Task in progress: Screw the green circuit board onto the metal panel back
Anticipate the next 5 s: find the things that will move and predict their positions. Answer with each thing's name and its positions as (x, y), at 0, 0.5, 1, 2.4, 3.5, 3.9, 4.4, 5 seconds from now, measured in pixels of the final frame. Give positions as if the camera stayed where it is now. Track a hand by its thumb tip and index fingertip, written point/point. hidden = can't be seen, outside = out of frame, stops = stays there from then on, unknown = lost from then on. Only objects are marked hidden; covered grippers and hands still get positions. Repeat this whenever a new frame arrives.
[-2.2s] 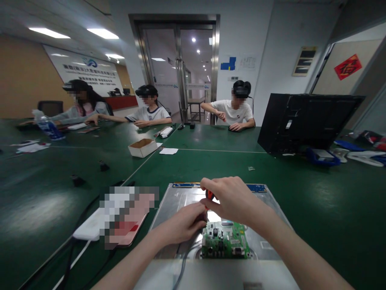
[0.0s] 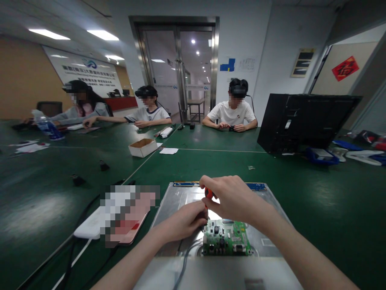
orange and black screwdriver: (209, 194) (208, 193) (209, 193) (210, 191) (212, 189) (215, 186) (218, 183) (222, 181)
right hand: (207, 199)/(205, 192) (210, 201)/(206, 193) (209, 201)/(206, 195) (206, 195)/(208, 190) (207, 193)/(210, 188) (211, 188)/(213, 184) (212, 186)/(216, 181) (216, 185)/(219, 180)

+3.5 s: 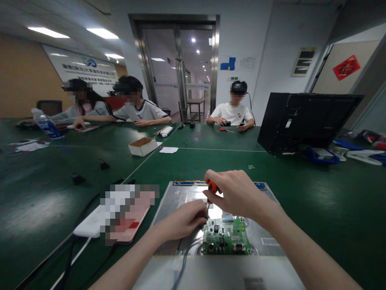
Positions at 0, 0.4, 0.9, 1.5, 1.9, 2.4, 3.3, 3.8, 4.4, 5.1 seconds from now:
orange and black screwdriver: (212, 188) (215, 185) (218, 182) (221, 181) (225, 181) (237, 194) (226, 206) (222, 218) (219, 223) (216, 225)
left hand: (204, 221)/(205, 221) (202, 214)/(204, 216) (199, 208)/(203, 206) (196, 205)/(198, 208) (197, 235)/(201, 238) (200, 247)/(205, 256) (201, 249)/(205, 256) (201, 248)/(205, 252) (200, 249)/(206, 252) (198, 250)/(206, 253)
right hand: (207, 192)/(209, 187) (211, 188)/(213, 184) (212, 185)/(216, 181) (215, 184)/(219, 179) (221, 188)/(222, 179) (231, 191)/(235, 189) (226, 206)/(227, 196) (222, 221)/(224, 200) (217, 228)/(218, 205) (213, 232)/(213, 210)

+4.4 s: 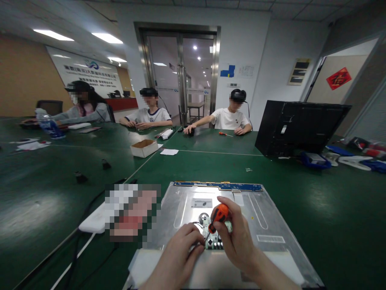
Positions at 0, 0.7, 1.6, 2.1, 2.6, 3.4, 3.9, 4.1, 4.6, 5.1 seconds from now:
right hand: (217, 223)/(218, 201) (213, 226)/(214, 205) (212, 231)/(212, 202) (211, 231)/(211, 203) (209, 230)/(211, 202) (213, 227)/(211, 201) (212, 228)/(211, 201) (210, 227)/(211, 205) stops

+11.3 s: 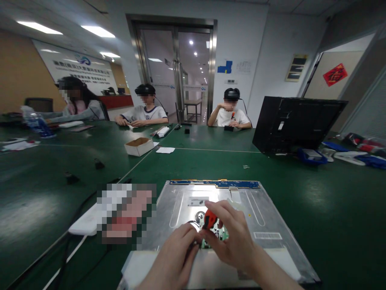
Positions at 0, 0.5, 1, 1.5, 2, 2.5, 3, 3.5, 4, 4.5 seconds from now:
right hand: (207, 230)/(204, 206) (207, 230)/(204, 207) (205, 231)/(204, 208) (205, 230)/(205, 207) (211, 228)/(202, 205) (210, 229)/(212, 210) (209, 227)/(215, 208) (209, 227)/(213, 205) (210, 228)/(210, 207) (214, 225)/(206, 205)

